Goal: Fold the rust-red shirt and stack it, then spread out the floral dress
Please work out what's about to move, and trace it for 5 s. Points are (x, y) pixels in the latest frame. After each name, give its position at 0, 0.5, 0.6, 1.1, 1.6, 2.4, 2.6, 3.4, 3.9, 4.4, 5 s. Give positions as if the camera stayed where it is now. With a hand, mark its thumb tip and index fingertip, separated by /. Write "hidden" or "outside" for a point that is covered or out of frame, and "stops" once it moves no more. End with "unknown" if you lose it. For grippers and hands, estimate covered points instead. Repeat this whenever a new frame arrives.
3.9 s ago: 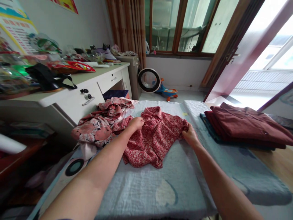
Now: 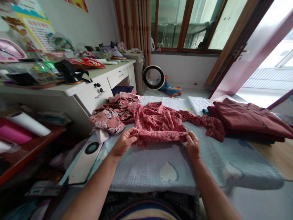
red small-print floral dress: (158, 123) (158, 125) (158, 125) (156, 128) (158, 133) (159, 137) (159, 137) (157, 137) (158, 140) (160, 136) (158, 137)
left hand: (138, 137)/(139, 133) (141, 143)/(138, 129) (141, 143)/(141, 134) (123, 132)/(125, 130) (144, 141)/(148, 135) (145, 117)/(147, 111) (140, 115)/(141, 113) (136, 105)/(136, 105) (144, 108)/(144, 108) (148, 98)/(149, 96) (140, 109)/(137, 102)
right hand: (186, 134)/(183, 137) (181, 141)/(177, 134) (180, 141)/(177, 136) (175, 144)/(172, 142) (186, 142)/(184, 140) (179, 116)/(178, 117) (180, 117)/(176, 116) (178, 113)/(178, 114) (173, 110)/(172, 111) (180, 102)/(179, 102) (180, 113)/(183, 113)

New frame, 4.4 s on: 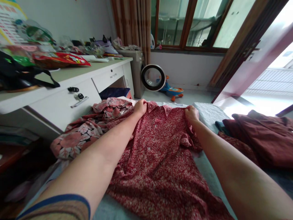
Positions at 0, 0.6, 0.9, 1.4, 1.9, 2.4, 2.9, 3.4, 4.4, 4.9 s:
red small-print floral dress: (160, 158) (157, 160) (157, 161) (158, 161) (159, 167) (159, 164) (162, 158) (165, 153) (137, 159) (137, 174)
left hand: (145, 105)/(147, 103) (134, 121)/(130, 110) (129, 129)/(130, 119) (127, 146)/(131, 133) (135, 157)/(139, 140) (132, 174)/(142, 155) (171, 192)/(173, 163) (145, 170)/(142, 152) (112, 156)/(115, 150) (100, 159)/(102, 148)
right hand: (186, 111)/(184, 111) (186, 126)/(190, 126) (185, 135)/(190, 134) (201, 146)/(197, 144) (185, 159)/(184, 144) (190, 167)/(184, 161) (169, 148)/(163, 146) (172, 166)/(176, 149) (146, 203)/(143, 174) (170, 206)/(163, 190)

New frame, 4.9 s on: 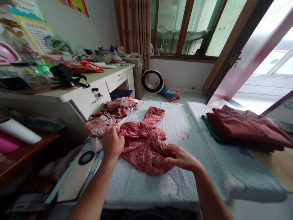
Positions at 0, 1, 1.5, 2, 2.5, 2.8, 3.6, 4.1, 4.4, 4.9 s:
red small-print floral dress: (145, 142) (152, 147) (153, 147) (154, 146) (151, 144) (149, 144) (151, 144) (153, 143) (154, 141) (153, 139)
left hand: (120, 134)/(121, 128) (161, 121)/(155, 114) (164, 116)/(166, 113) (166, 118)/(167, 119) (150, 111)/(150, 112) (147, 105)/(148, 105) (154, 124)/(154, 123) (157, 124)/(156, 119) (148, 132)/(149, 127) (148, 140)/(148, 131)
right hand: (166, 157)/(161, 151) (165, 129)/(163, 128) (170, 124)/(173, 119) (173, 123)/(171, 121) (174, 123)/(172, 119) (172, 123)/(171, 122) (167, 127)/(165, 127) (166, 128)/(165, 125) (184, 120)/(184, 119) (176, 125)/(181, 119)

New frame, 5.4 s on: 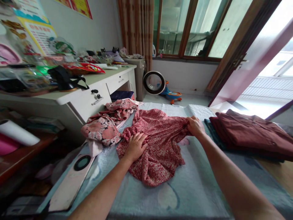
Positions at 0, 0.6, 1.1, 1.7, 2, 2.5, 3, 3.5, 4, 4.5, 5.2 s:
red small-print floral dress: (154, 143) (154, 146) (156, 146) (159, 137) (159, 136) (157, 134) (157, 134) (160, 132) stops
left hand: (146, 144)/(147, 136) (148, 122)/(149, 121) (152, 119)/(152, 114) (154, 109)/(152, 101) (150, 129)/(151, 124) (134, 116)/(136, 116) (147, 151)/(151, 138) (147, 147)/(149, 147) (135, 137)/(131, 130) (137, 144)/(139, 134) (135, 137)/(136, 137)
right hand: (188, 126)/(184, 121) (178, 121)/(179, 116) (174, 122)/(173, 123) (177, 110)/(176, 106) (180, 129)/(180, 126) (178, 145)/(177, 141) (180, 148)/(178, 140) (188, 141)/(187, 140) (195, 140)/(194, 140) (177, 150)/(178, 139) (188, 144)/(186, 135)

